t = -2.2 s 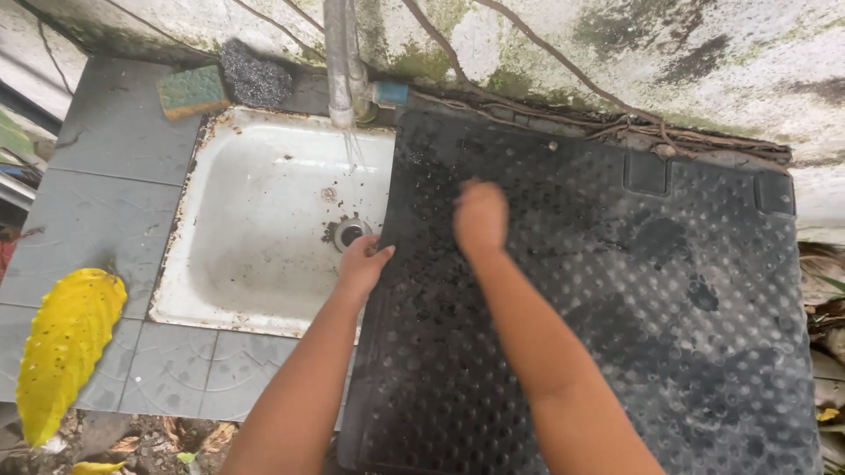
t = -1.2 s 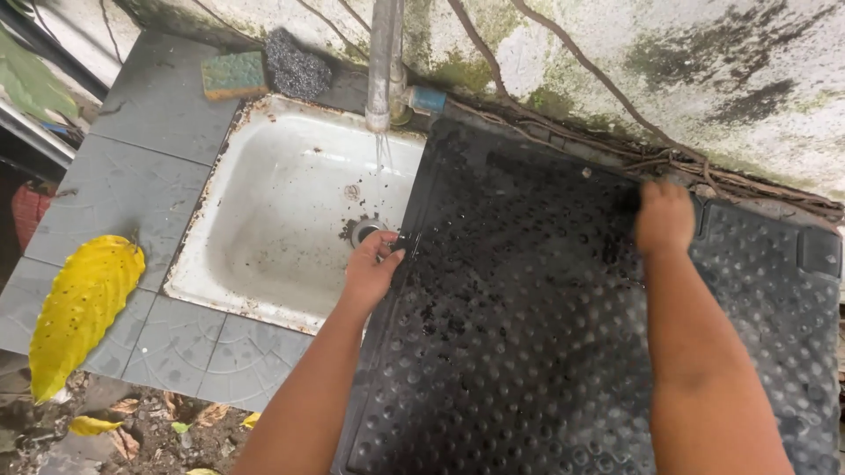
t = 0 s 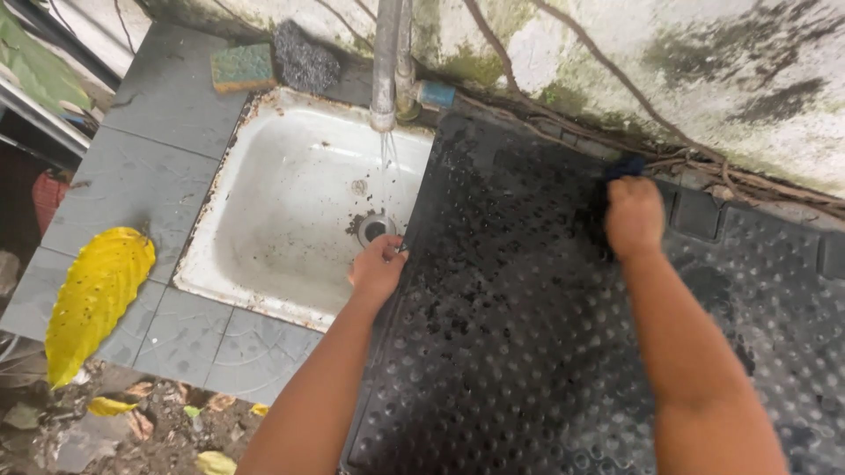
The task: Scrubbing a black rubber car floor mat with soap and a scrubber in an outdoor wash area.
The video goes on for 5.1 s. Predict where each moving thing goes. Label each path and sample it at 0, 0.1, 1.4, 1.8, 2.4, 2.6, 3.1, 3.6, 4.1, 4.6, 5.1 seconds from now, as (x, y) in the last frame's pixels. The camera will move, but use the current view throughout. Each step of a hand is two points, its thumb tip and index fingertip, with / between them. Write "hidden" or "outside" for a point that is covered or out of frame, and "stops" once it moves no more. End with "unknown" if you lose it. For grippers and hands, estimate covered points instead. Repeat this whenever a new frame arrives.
dark blue scrubber: (623, 174) (579, 178) (534, 147) (527, 186) stops
left hand: (403, 255)/(401, 244) (403, 254)/(400, 244) (412, 239)/(406, 233) (387, 166)/(405, 166) (381, 148)/(412, 140) (362, 171)/(360, 167) (415, 183)/(425, 176) (403, 139)/(420, 148) (376, 151)/(399, 158) (440, 164)/(406, 164) (422, 151)/(442, 156)
right hand: (615, 196)/(613, 192) (580, 184)/(577, 178) (536, 154)/(536, 155) (409, 159)/(400, 151) (365, 155)/(385, 129) (360, 196)/(369, 155) (414, 120)/(410, 142) (357, 207)/(361, 155) (383, 143)/(359, 135) (375, 161)/(385, 161) (472, 133)/(464, 124)

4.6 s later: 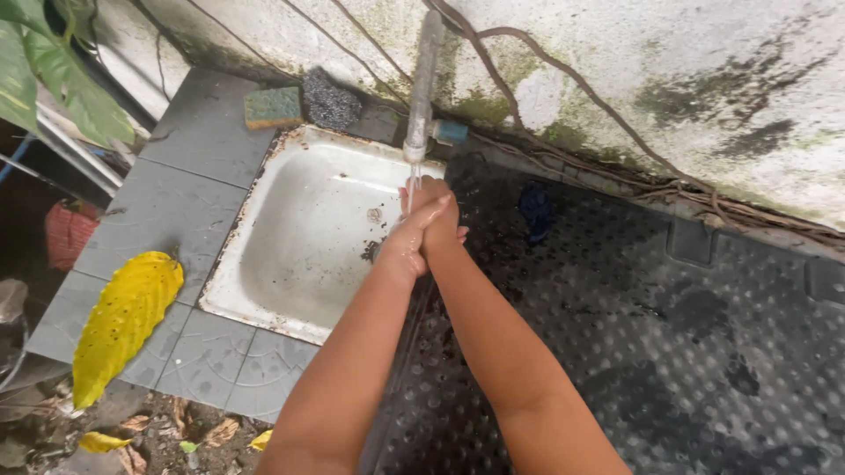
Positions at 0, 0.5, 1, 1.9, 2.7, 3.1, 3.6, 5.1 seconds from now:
black rubber car floor mat: (614, 343) (614, 343) (614, 343) (614, 343) (614, 343) (614, 343) (614, 343) (565, 348)
light blue tap handle: (450, 132) (450, 132) (469, 128) (448, 135) stops
left hand: (463, 191)/(426, 192) (440, 180)/(458, 185) (436, 183)/(449, 193) (346, 274)/(361, 246) (528, 410)/(606, 361) outside outside (406, 250)/(395, 243)
right hand: (399, 190)/(408, 190) (487, 164)/(480, 156) (459, 129)/(459, 136) (538, 386)/(568, 336) outside outside outside outside

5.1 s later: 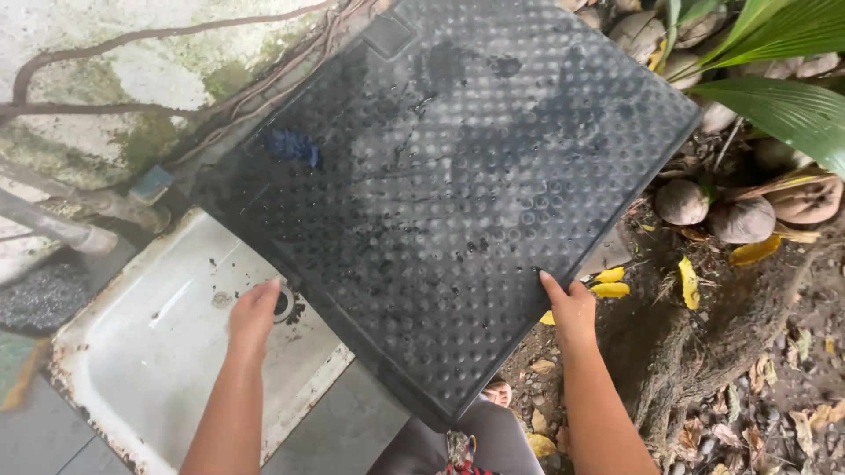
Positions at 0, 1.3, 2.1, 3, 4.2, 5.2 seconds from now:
black rubber car floor mat: (442, 185) (435, 193) (403, 208) (417, 177) (458, 168) (427, 180)
dark blue scrubber: (292, 146) (292, 146) (292, 146) (292, 146) (292, 146) (432, 34)
left hand: (275, 283)/(266, 289) (254, 241)/(236, 253) (192, 262)/(169, 263) (495, 282)/(468, 233) (588, 278)/(557, 230) (333, 445)/(300, 441)
right hand: (541, 277)/(549, 287) (621, 192)/(622, 211) (622, 196)/(624, 207) (714, 116)/(693, 142) (658, 36)/(692, 20) (445, 44)/(448, 44)

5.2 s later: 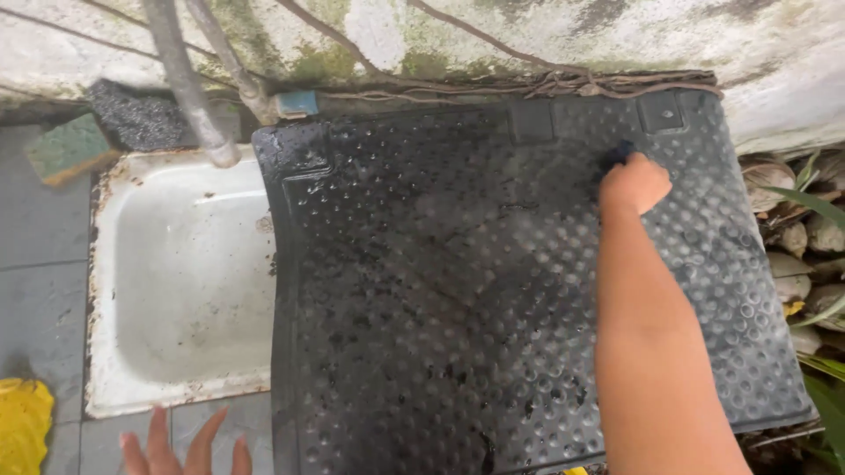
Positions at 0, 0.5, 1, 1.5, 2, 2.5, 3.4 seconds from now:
dark blue scrubber: (618, 158) (570, 162) (600, 248) (664, 301) (729, 346) (736, 331) (662, 364)
left hand: (241, 438)/(218, 408) (233, 422)/(209, 389) unknown
right hand: (615, 166)/(617, 167) (583, 168)/(582, 170) (606, 260)/(604, 266) (656, 314)/(654, 319) (707, 351)/(705, 355) (703, 329)/(694, 341) (640, 364)/(638, 348)

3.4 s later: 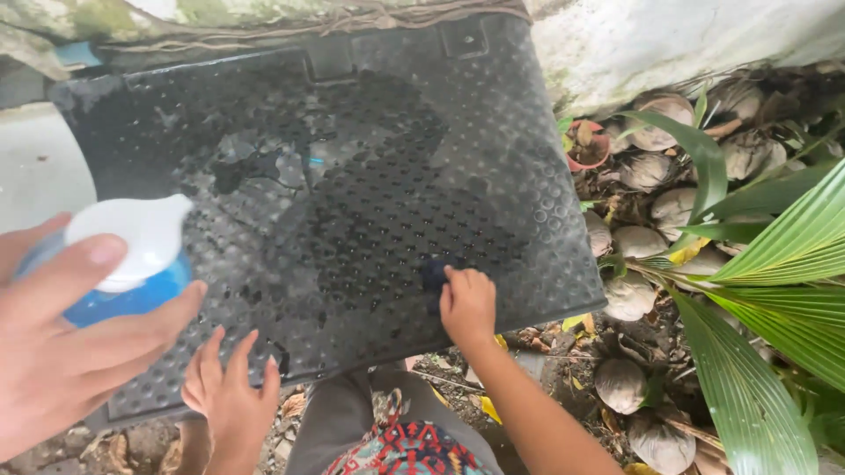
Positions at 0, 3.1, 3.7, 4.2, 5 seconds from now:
dark blue scrubber: (438, 273) (330, 205) (373, 58) (357, 53) (384, 50)
left hand: (266, 363)/(254, 340) (141, 383)/(113, 364) (180, 333)/(127, 331) (186, 330)/(129, 326) (187, 337)/(133, 328)
right hand: (450, 284)/(449, 269) (324, 218)/(321, 217) (379, 66)/(377, 53) (358, 43)/(362, 54) (396, 53)/(389, 47)

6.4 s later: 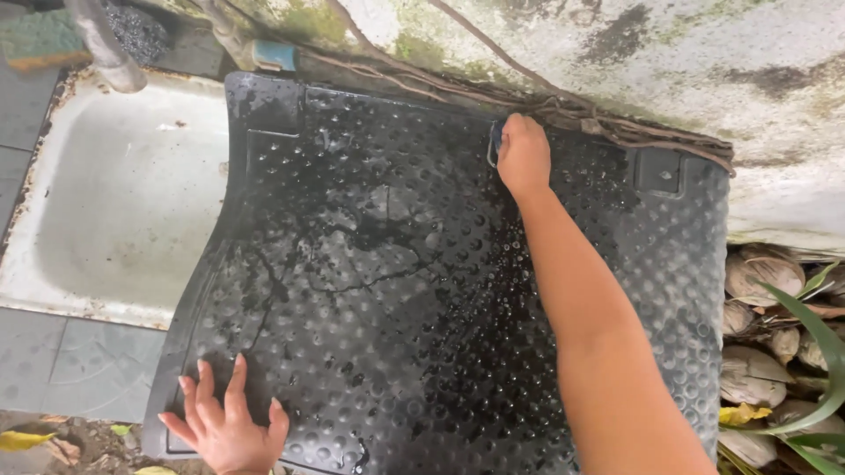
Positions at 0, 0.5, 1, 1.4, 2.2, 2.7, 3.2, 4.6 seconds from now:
black rubber car floor mat: (456, 297) (451, 296) (454, 298) (452, 290) (438, 312) (431, 316) (428, 312) (434, 291)
dark blue scrubber: (498, 136) (497, 132) (472, 214) (544, 264) hidden hidden hidden (656, 320)
left hand: (275, 397)/(238, 363) (272, 399)/(238, 366) (271, 404)/(248, 369) (262, 398)/(257, 366) (266, 403)/(275, 379) (264, 446)/(274, 398) (244, 467)/(275, 399) (222, 470)/(262, 372)
right hand: (510, 132)/(510, 142) (509, 137)/(506, 124) (484, 223)/(481, 220) (555, 273)/(557, 261) (411, 385)/(409, 380) (348, 439)/(350, 440) (350, 453)/(354, 450) (679, 330)/(691, 319)

